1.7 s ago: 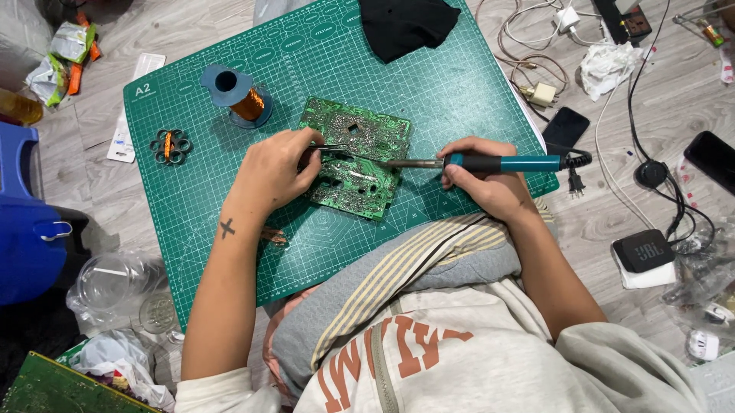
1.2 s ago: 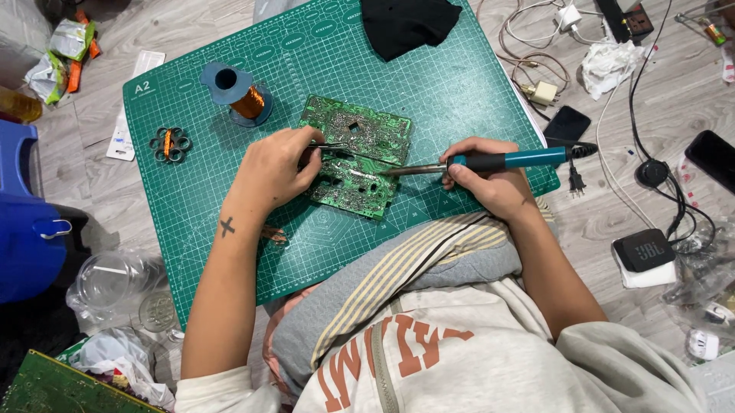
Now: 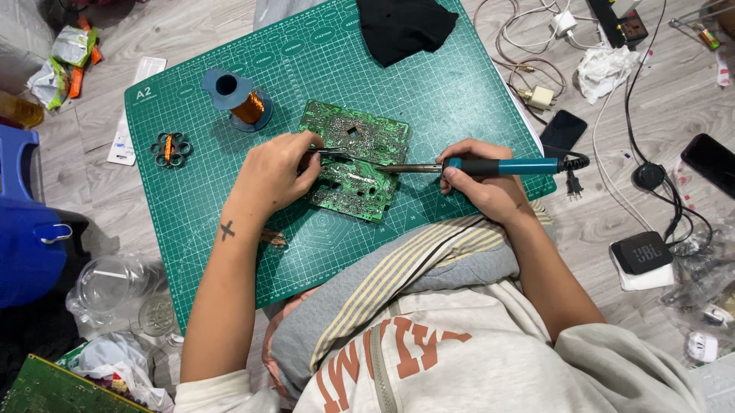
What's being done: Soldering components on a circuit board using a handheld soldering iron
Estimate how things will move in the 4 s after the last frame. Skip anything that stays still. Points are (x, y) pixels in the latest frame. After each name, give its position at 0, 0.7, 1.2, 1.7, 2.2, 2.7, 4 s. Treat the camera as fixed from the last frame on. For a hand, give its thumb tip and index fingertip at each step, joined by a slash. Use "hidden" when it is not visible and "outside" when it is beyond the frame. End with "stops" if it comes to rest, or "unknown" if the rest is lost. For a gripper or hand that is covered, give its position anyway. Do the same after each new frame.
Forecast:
dark metal tweezers: (323, 150) (323, 149) (323, 150) (323, 150) (324, 150) (307, 146) (309, 137)
left hand: (316, 154)/(316, 146) (316, 153)/(317, 145) (316, 154)/(318, 145) (315, 154)/(318, 145) (316, 154)/(318, 143) (318, 144)/(321, 137) (309, 132)/(319, 123)

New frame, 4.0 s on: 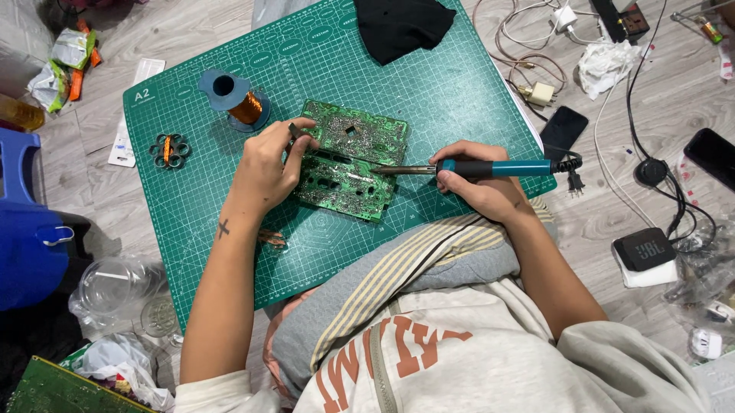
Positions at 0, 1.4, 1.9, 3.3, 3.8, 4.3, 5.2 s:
left hand: (305, 134)/(315, 125) (316, 145)/(314, 147) (317, 145)/(316, 147) (316, 141)/(318, 139) (316, 140)/(319, 133) (314, 137)/(319, 130) (312, 137)/(317, 127)

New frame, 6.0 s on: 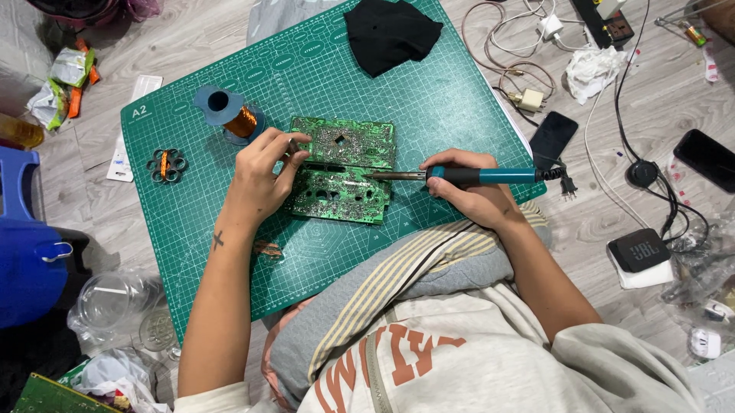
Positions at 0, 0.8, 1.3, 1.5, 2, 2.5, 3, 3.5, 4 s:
left hand: (306, 148)/(311, 138) (308, 147)/(311, 134) (307, 146)/(309, 134) (307, 147)/(309, 136) (308, 147)/(305, 144) (311, 146)/(303, 149) (311, 148)/(302, 152) (311, 147)/(305, 148) (306, 144)/(307, 138)

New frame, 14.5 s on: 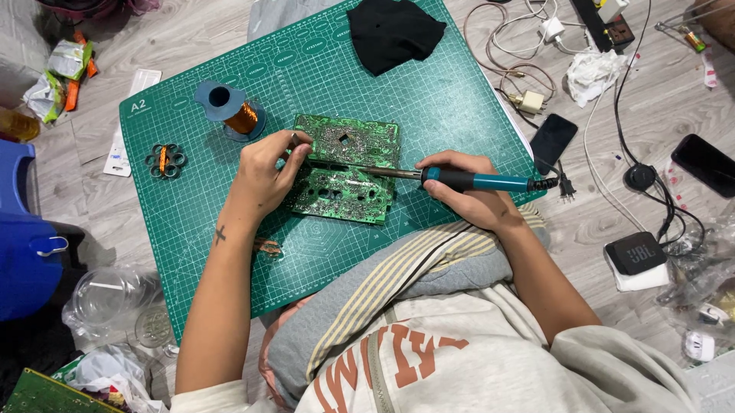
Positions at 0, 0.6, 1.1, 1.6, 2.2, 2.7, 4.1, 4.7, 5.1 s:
teal and black soldering iron: (446, 177) (439, 179) (435, 179) (434, 177) (431, 177) stops
left hand: (305, 140)/(308, 142) (306, 141)/(309, 143) (306, 141)/(309, 143) (307, 142)/(309, 143) (307, 142)/(308, 143) (306, 143)/(310, 143) (307, 144)/(310, 145) (306, 145)/(310, 144) (302, 141)/(297, 114)
right hand: (429, 183)/(420, 167) (423, 182)/(412, 165) (418, 181)/(408, 165) (420, 182)/(408, 163) (415, 184)/(404, 164) (415, 183)/(404, 162) (413, 185)/(402, 162) stops

